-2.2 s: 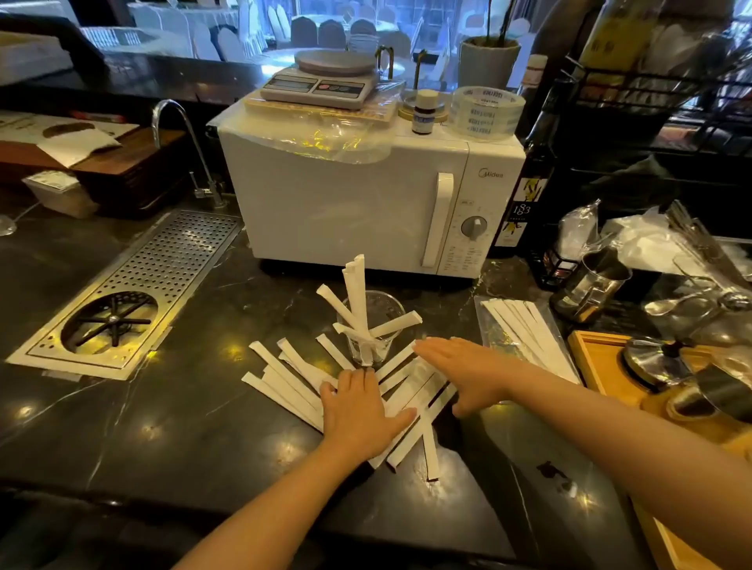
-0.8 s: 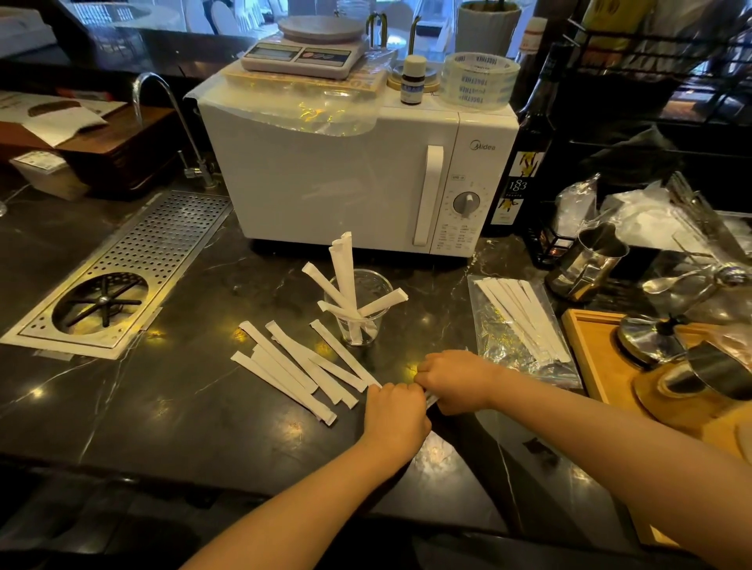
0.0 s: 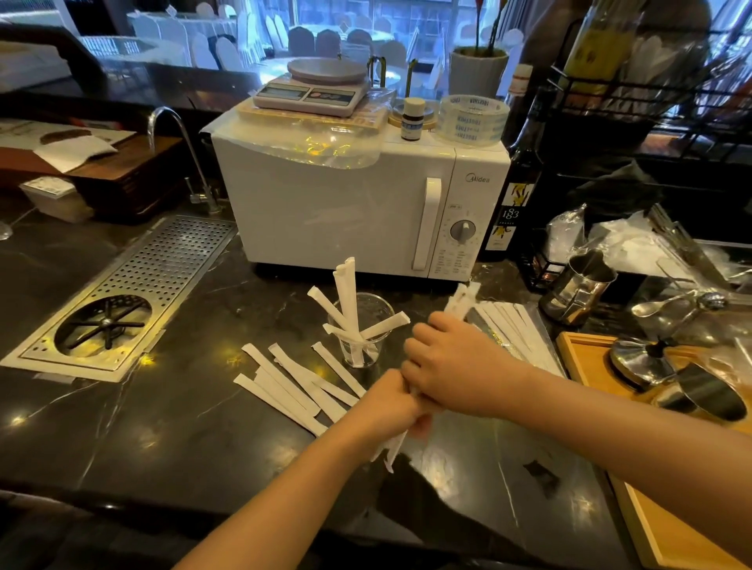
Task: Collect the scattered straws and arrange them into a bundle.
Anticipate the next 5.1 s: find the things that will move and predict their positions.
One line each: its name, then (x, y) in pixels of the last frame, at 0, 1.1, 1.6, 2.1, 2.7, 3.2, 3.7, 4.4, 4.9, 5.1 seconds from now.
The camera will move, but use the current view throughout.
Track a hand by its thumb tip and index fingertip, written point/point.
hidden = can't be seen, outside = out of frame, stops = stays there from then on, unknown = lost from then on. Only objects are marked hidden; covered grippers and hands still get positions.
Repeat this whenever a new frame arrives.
bundle of paper-wrapped straws: (425, 370) (230, 316) (213, 326) (207, 332) (203, 342) (214, 342) (205, 319) (235, 291) (236, 287) (241, 285)
left hand: (438, 404)/(435, 415) (263, 313)/(259, 323) (247, 323)/(237, 341) (241, 331)/(230, 349) (238, 341)/(222, 360) (247, 341)/(233, 357) (238, 305)/(228, 335) (261, 284)/(263, 273) (262, 287)/(270, 279) (266, 288)/(278, 282)
right hand: (426, 397)/(429, 389) (251, 365)/(238, 334) (273, 421)/(309, 351) (286, 414)/(318, 366) (312, 401)/(322, 375) (324, 392)/(324, 372) (259, 313)/(272, 317) (236, 308)/(245, 284) (238, 313)/(250, 286) (246, 315)/(257, 286)

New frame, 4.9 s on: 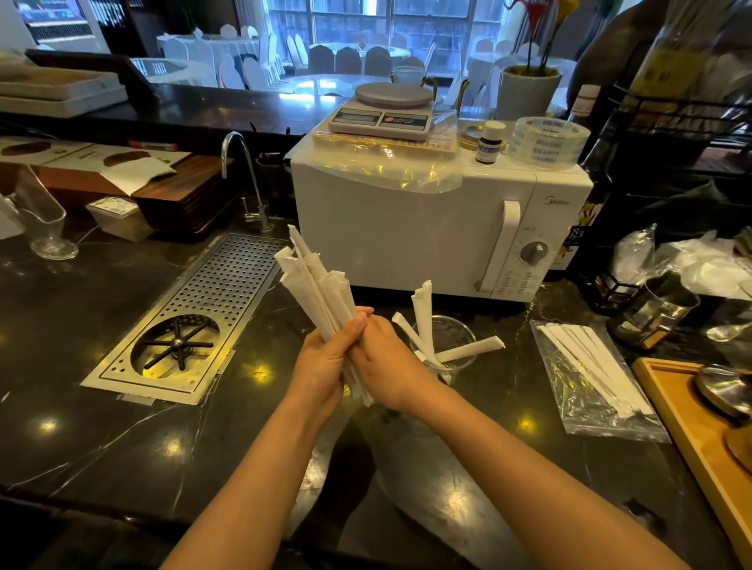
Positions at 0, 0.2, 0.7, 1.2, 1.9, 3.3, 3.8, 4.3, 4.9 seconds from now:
bundle of paper-wrapped straws: (334, 315) (340, 313) (459, 313) (514, 337) (513, 398) (506, 250) (464, 305) (450, 328) (446, 336)
left hand: (362, 316)/(368, 308) (368, 317)/(373, 309) (480, 317)/(481, 307) (532, 344)/(546, 356) (512, 400)/(518, 385) (507, 247)/(529, 221) (471, 287)/(470, 265) (446, 294)/(431, 251) (428, 294)/(430, 274)
right hand: (337, 341)/(340, 312) (347, 344)/(349, 313) (470, 353)/(466, 306) (484, 360)/(497, 323) (483, 396)/(490, 372) (479, 211)/(472, 209) (443, 264)/(442, 258) (440, 292)/(430, 277) (447, 301)/(431, 295)

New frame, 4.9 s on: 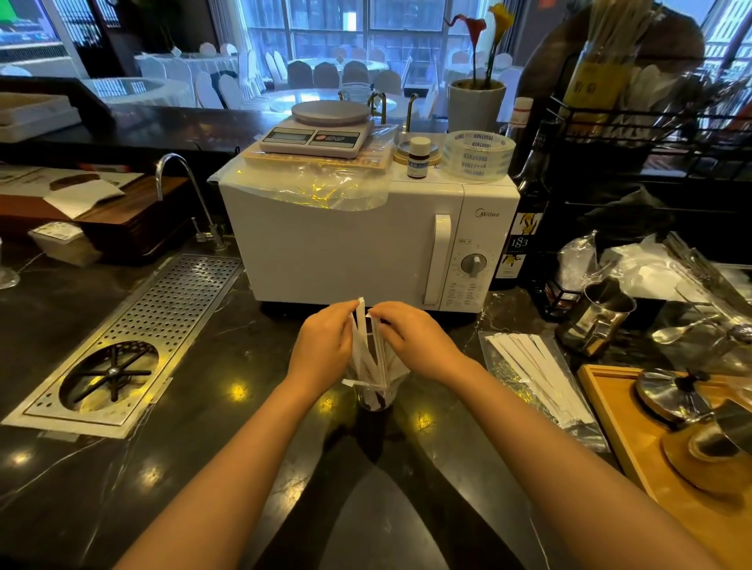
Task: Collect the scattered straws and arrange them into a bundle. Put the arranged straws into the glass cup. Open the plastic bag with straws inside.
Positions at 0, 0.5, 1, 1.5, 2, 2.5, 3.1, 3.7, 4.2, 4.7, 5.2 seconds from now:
clear plastic zip bag: (541, 384) (541, 384) (541, 384) (541, 384) (541, 384) (537, 382) (536, 390) (530, 405) (528, 414) (503, 427) (500, 427)
small batch of paper-wrapped straws: (541, 376) (541, 376) (541, 376) (541, 376) (541, 376) (542, 372) (539, 382) (530, 427) (525, 447) (493, 461) (489, 463)
left hand: (353, 313)/(359, 292) (370, 327)/(364, 290) (371, 317)/(345, 253) (510, 330)/(500, 266) (552, 430)/(549, 380) (556, 433)/(541, 426) (543, 398)/(539, 400) (530, 330)/(558, 331) (510, 328)/(503, 324) (533, 374)/(526, 403) (527, 368)/(539, 407)
right hand: (374, 320)/(362, 313) (370, 336)/(368, 296) (381, 322)/(399, 260) (503, 332)/(528, 279) (558, 416)/(573, 371) (566, 443)/(560, 424) (569, 421)/(563, 427) (569, 356)/(577, 372) (513, 371)/(540, 392) (492, 395)/(480, 400) (501, 386)/(503, 411)

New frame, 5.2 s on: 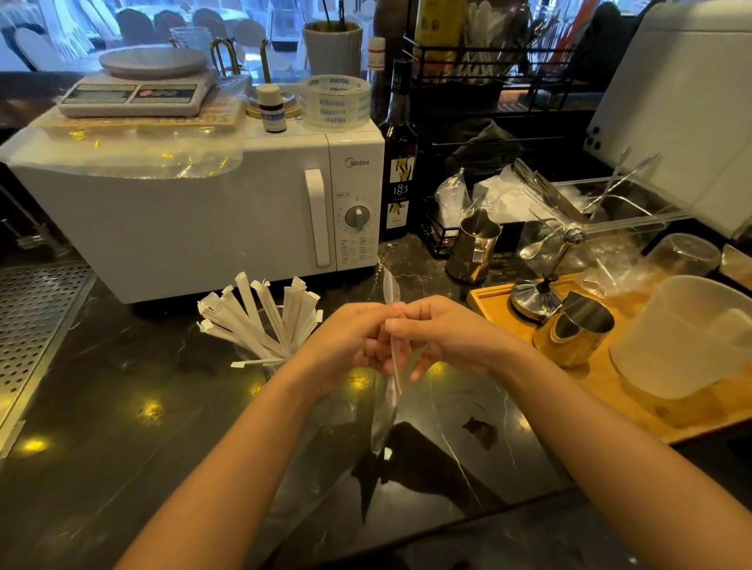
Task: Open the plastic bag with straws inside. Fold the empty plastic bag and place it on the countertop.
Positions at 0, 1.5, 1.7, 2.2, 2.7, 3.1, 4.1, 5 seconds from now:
clear plastic zip bag: (389, 364) (407, 326) (411, 326) (414, 320) (432, 372) (428, 319) (235, 228) (231, 259)
small batch of paper-wrapped straws: (384, 400) (406, 339) (411, 331) (408, 340) (420, 380) (417, 304) (242, 207) (263, 292)
left hand: (406, 304)/(422, 336) (374, 296)/(374, 309) (364, 282)/(364, 294) (400, 272)/(396, 279) (450, 312)/(442, 315) (365, 244)/(348, 228) (232, 215)/(226, 163) (214, 230)/(233, 216)
right hand: (381, 326)/(385, 348) (440, 292)/(452, 312) (467, 294)/(477, 314) (460, 326)/(458, 296) (428, 308)/(389, 319) (438, 264)/(399, 268) (232, 196)/(207, 166) (242, 225)/(219, 207)

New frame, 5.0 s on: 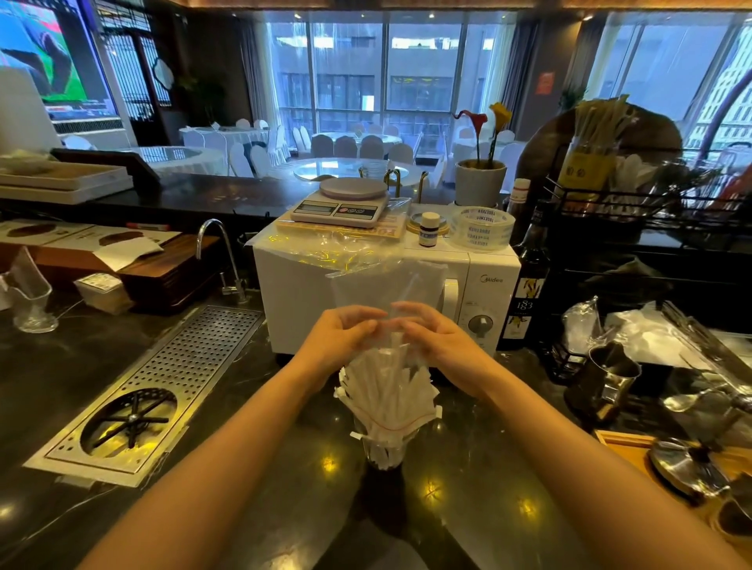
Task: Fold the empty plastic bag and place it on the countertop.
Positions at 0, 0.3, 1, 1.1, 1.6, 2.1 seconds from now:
clear plastic zip bag: (385, 347) (390, 323) (466, 245) (482, 248) (579, 308) (550, 396)
left hand: (375, 320)/(392, 312) (379, 294)/(396, 288) (447, 190)/(453, 194) (464, 188)/(472, 192) (556, 280)/(549, 276) (514, 405)/(520, 412)
right hand: (397, 320)/(385, 304) (416, 297)/(400, 286) (524, 224)/(510, 244) (544, 236)/(533, 255) (636, 314)/(629, 327) (591, 399)/(589, 406)

